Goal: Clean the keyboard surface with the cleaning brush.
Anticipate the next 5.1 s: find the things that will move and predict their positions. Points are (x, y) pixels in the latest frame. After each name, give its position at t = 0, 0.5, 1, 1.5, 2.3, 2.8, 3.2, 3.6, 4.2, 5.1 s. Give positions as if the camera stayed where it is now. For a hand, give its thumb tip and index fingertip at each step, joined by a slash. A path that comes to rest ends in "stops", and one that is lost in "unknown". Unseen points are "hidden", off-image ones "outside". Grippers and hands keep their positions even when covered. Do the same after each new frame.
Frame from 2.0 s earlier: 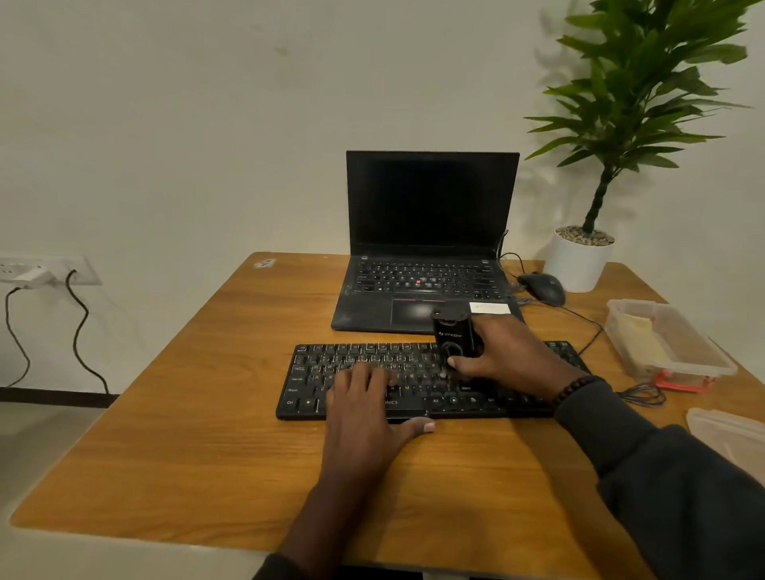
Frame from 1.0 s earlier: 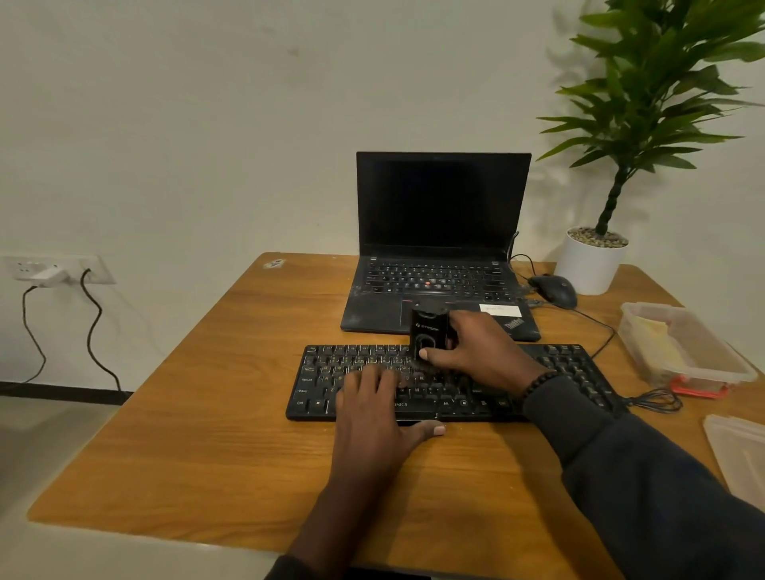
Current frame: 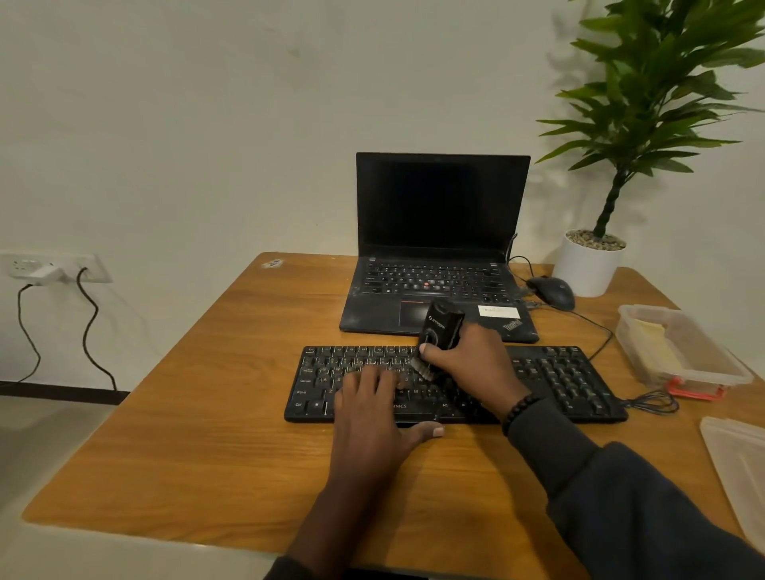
black cleaning brush: (438, 338) (433, 338) (436, 337) (431, 341) (427, 340) (422, 341) (418, 337) (415, 339) (398, 344) (403, 346)
left hand: (445, 422)/(403, 378) (446, 422)/(402, 378) (406, 422)/(371, 361) (396, 422)/(362, 373) (395, 421)/(357, 379) stops
right hand: (419, 347)/(433, 340) (414, 345)/(431, 346) (419, 342)/(430, 340) (414, 345)/(424, 350) (409, 343)/(420, 350) (403, 344)/(415, 353) (400, 341)/(412, 351) (396, 343)/(408, 353) (381, 354)/(397, 353) (383, 353)/(397, 364)

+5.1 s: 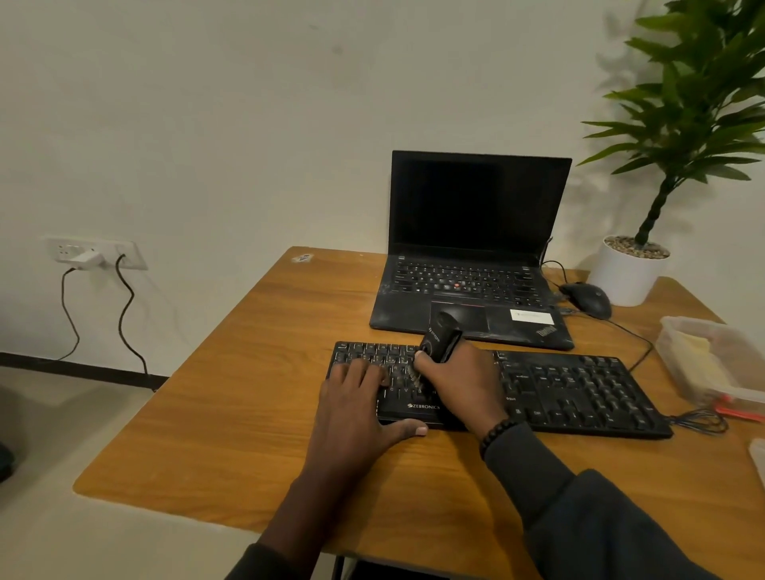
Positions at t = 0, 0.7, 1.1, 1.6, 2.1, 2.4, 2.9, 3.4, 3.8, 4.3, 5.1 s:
black cleaning brush: (438, 347) (440, 342) (429, 345) (444, 342) (435, 346) (426, 347) (419, 337) (408, 348) (406, 346) (404, 342) (397, 348)
left hand: (429, 423)/(387, 380) (429, 423)/(388, 380) (429, 422)/(388, 380) (429, 423)/(388, 380) (428, 423)/(389, 377) (406, 396)/(359, 354) (409, 408)/(344, 353) (410, 409)/(341, 353) (410, 410)/(340, 352) (403, 425)/(342, 349) (404, 423)/(343, 349)
right hand: (417, 353)/(430, 364) (420, 342)/(430, 358) (413, 351)/(426, 360) (425, 345)/(436, 351) (417, 350)/(431, 354) (408, 356)/(418, 348) (404, 346)/(418, 330) (396, 359)/(404, 342) (389, 360)/(397, 351) (386, 352)/(400, 348) (381, 358)/(393, 352)

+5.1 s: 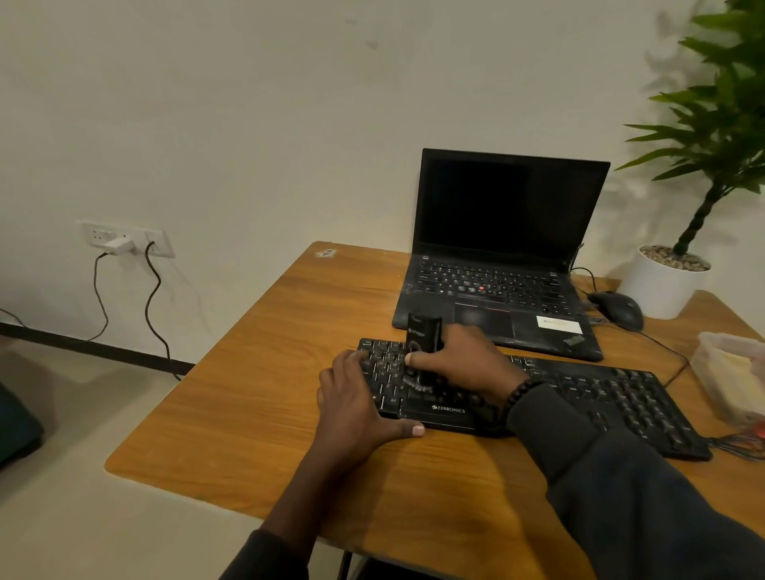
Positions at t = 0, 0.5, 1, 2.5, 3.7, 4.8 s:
black cleaning brush: (422, 349) (454, 324) (441, 338) (422, 340) (396, 341) (371, 325)
left hand: (427, 426)/(367, 347) (428, 427)/(368, 347) (428, 426)/(368, 346) (426, 414)/(361, 345) (422, 406)/(352, 354) (422, 407)/(353, 356)
right hand: (406, 358)/(417, 353) (436, 326)/(435, 323) (423, 345)/(432, 325) (412, 360)/(415, 326) (386, 361)/(387, 327) (360, 340)/(363, 310)

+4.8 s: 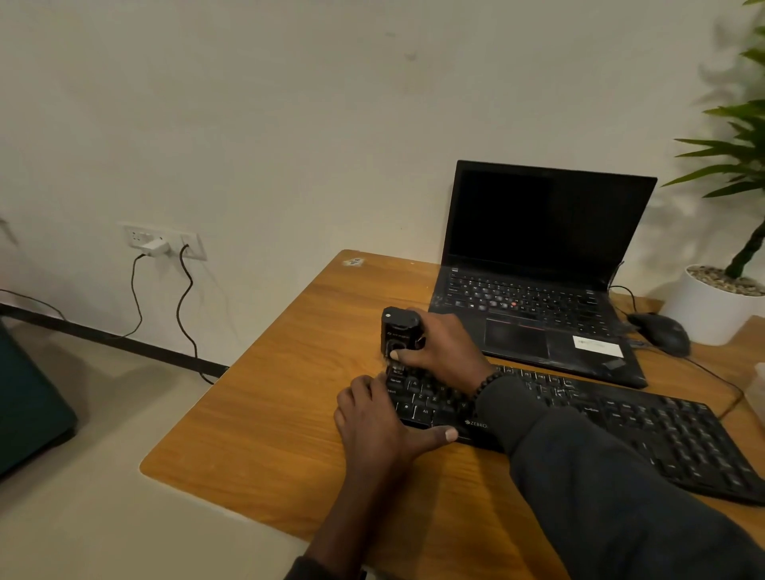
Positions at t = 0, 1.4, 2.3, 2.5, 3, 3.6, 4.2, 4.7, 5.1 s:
black cleaning brush: (403, 340) (414, 316) (436, 325) (422, 325) (428, 331) (442, 328) (460, 328) (448, 339) (487, 331)
left hand: (455, 429)/(382, 369) (461, 432)/(382, 369) (455, 429)/(382, 369) (456, 428)/(382, 368) (455, 428)/(381, 368) (458, 428)/(383, 367) (454, 426)/(381, 368) (454, 427)/(382, 368) (483, 401)/(417, 328)
right hand: (392, 354)/(394, 323) (405, 335)/(410, 305) (429, 341)/(430, 310) (411, 344)/(420, 315) (421, 349)/(423, 315) (430, 346)/(436, 313) (448, 345)/(453, 312) (439, 359)/(439, 326) (470, 346)/(478, 312)

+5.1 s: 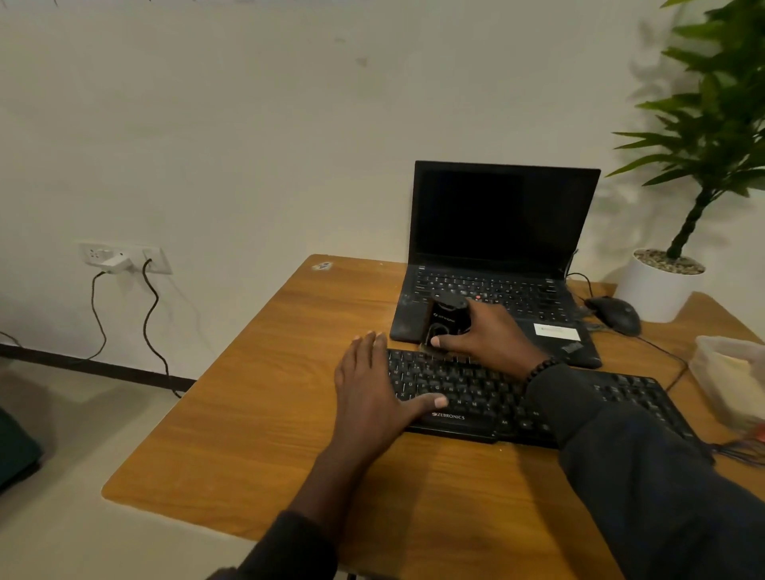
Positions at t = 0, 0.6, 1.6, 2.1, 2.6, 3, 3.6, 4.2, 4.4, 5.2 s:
black cleaning brush: (448, 325) (449, 335) (458, 340) (450, 339) (477, 331) (482, 329) (483, 338) (481, 346) (478, 346) (510, 339)
left hand: (446, 393)/(381, 327) (427, 382)/(398, 358) (407, 379)/(398, 359) (405, 381)/(397, 359) (453, 374)/(440, 354) (450, 381)/(438, 361) (448, 382)/(438, 360) (446, 382)/(437, 361) (446, 383)/(438, 363) (459, 382)/(449, 360)
right hand: (433, 341)/(440, 307) (439, 353)/(442, 319) (446, 358)/(449, 325) (438, 358)/(442, 326) (463, 346)/(469, 311) (468, 345)/(474, 311) (474, 353)/(475, 318) (472, 361)/(474, 325) (468, 362)/(471, 328) (496, 354)/(503, 315)

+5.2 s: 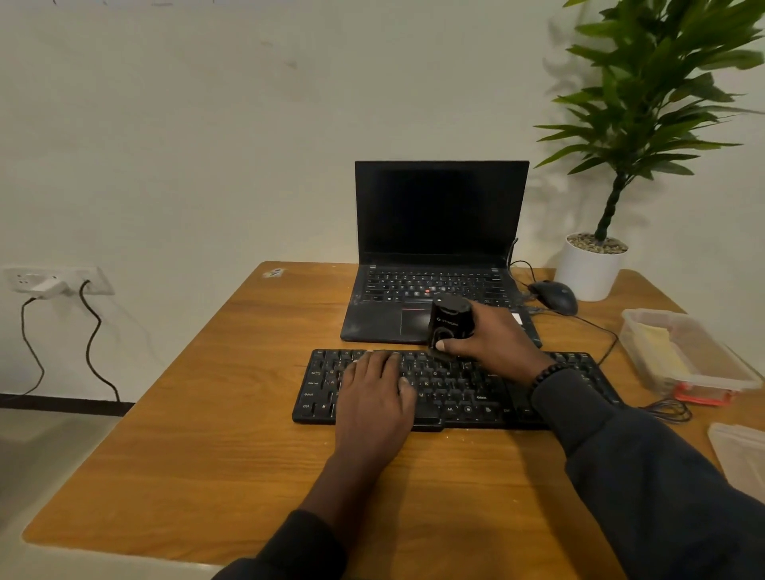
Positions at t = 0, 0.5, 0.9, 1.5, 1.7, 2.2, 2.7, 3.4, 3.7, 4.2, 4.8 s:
black cleaning brush: (451, 329) (442, 333) (445, 334) (458, 333) (449, 340) (468, 320) (477, 325) (492, 330) (480, 349) (485, 353) (519, 328)
left hand: (404, 375)/(396, 355) (427, 384)/(415, 358) (425, 385)/(414, 361) (424, 386)/(414, 359) (423, 385)/(414, 359) (423, 385)/(413, 359) (442, 381)/(431, 362) (441, 383)/(432, 363) stops
right hand: (438, 345)/(443, 307) (434, 349)/(437, 315) (437, 350)/(441, 315) (448, 347)/(452, 310) (439, 356)/(441, 322) (460, 336)/(465, 305) (470, 341)/(470, 306) (482, 346)/(486, 312) (468, 365)/(472, 329) (475, 371)/(476, 336) (507, 346)/(516, 314)

